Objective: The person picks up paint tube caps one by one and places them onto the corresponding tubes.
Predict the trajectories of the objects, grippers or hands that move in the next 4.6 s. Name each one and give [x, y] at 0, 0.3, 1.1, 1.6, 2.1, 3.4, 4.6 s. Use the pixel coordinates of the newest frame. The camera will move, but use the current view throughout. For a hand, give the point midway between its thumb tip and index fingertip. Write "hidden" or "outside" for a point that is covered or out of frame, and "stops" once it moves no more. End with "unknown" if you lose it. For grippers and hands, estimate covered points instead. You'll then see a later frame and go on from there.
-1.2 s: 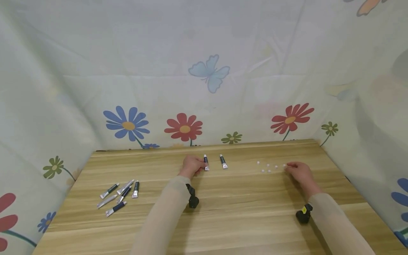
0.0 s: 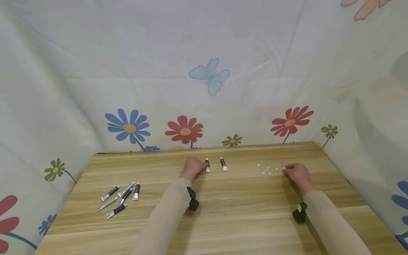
dark purple paint tube: [117, 211] [117, 211] [117, 211] [117, 211] hidden [119, 209] [160, 180]
small white tube cap: [284, 168] [286, 164] [286, 158] [278, 162] [270, 168] [253, 177] [248, 168]
left hand: [202, 166] [199, 165] [177, 173] [155, 180] [130, 195] [116, 210] [157, 182]
right hand: [279, 167] [280, 164] [278, 157] [271, 161] [264, 166] [247, 175] [242, 168]

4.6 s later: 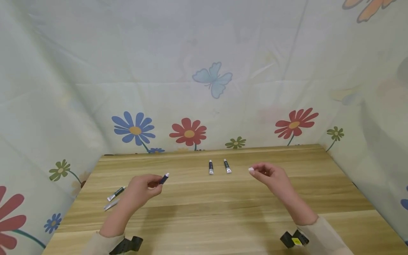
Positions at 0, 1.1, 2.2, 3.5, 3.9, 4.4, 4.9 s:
dark purple paint tube: [163, 180] [213, 172] stops
small white tube cap: [251, 169] [231, 165] [222, 167] [219, 162] [221, 164] stops
left hand: [161, 182] [208, 174] stops
right hand: [245, 169] [226, 165] [218, 167] stops

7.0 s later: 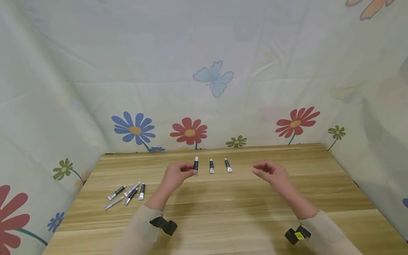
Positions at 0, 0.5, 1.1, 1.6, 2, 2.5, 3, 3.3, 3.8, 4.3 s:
small white tube cap: [282, 171] [282, 171] [282, 171] [282, 171] [282, 171] [281, 171] [281, 170] [281, 170] [286, 164] [287, 162]
left hand: [192, 168] [189, 166] [190, 167] [191, 167] [191, 168] [191, 168] [191, 168] [191, 168] [185, 167] [177, 165]
right hand: [248, 167] [271, 167] [280, 165] [281, 168] [279, 169] [277, 170] [276, 170] [277, 170] [281, 164] [282, 160]

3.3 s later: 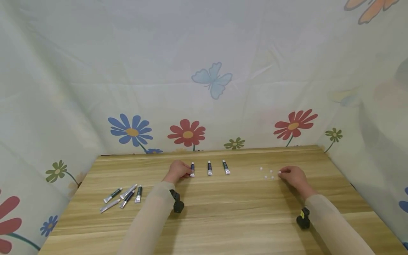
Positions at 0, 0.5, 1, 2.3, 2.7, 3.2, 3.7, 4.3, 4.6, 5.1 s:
silver paint tube: [110, 205] [110, 205] [110, 205] [110, 205] [110, 205] [110, 205] [114, 205] [111, 202] [113, 195] [145, 182]
small white tube cap: [280, 172] [285, 166] [286, 163] [275, 171] [271, 173] [261, 177] [250, 171] [240, 163] [236, 160] [231, 159]
left hand: [189, 170] [183, 169] [175, 167] [145, 182] [120, 190] [110, 203] [109, 205] [107, 203] [112, 194] [143, 183]
right hand: [275, 172] [279, 166] [281, 162] [269, 170] [265, 172] [254, 176] [244, 171] [234, 163] [231, 161] [225, 159]

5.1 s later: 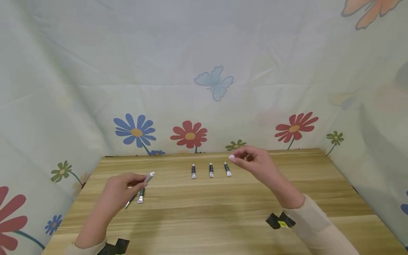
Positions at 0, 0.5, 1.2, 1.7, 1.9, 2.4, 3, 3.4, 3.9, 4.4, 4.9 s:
silver paint tube: [148, 178] [178, 167] [204, 165] [208, 166] [208, 165] [209, 164] [210, 165] [211, 166] [211, 168] [208, 167] [182, 166]
small white tube cap: [231, 157] [223, 155] [217, 160] [215, 162] [215, 161] [215, 161] [216, 161] [217, 162] [217, 164] [214, 162] [184, 158]
left hand: [146, 181] [174, 170] [198, 168] [202, 169] [203, 168] [204, 167] [204, 168] [205, 169] [205, 170] [202, 168] [178, 167]
right hand: [226, 158] [218, 157] [213, 161] [211, 163] [211, 162] [210, 161] [210, 160] [210, 162] [209, 163] [210, 162] [241, 164]

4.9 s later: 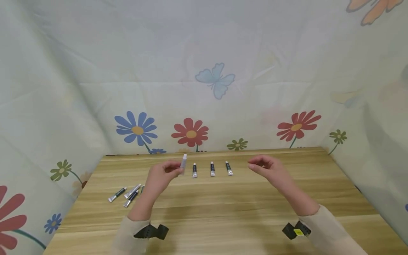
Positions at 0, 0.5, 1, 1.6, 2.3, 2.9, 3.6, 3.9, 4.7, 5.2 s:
silver paint tube: [184, 164] [175, 166] [176, 168] [176, 171] stops
small white tube cap: [185, 157] [175, 158] [177, 159] [177, 162] stops
small white tube cap: [276, 177] [276, 177] [276, 177] [276, 177] [276, 177] [276, 177] [275, 178] [277, 175] [283, 163] [277, 163]
left hand: [179, 166] [171, 168] [173, 168] [173, 171] [173, 172] [173, 172] [173, 172] [170, 167] [147, 171] [122, 182]
right hand: [243, 163] [265, 164] [272, 169] [274, 174] [275, 178] [272, 178] [270, 178] [272, 175] [276, 163] [269, 164]

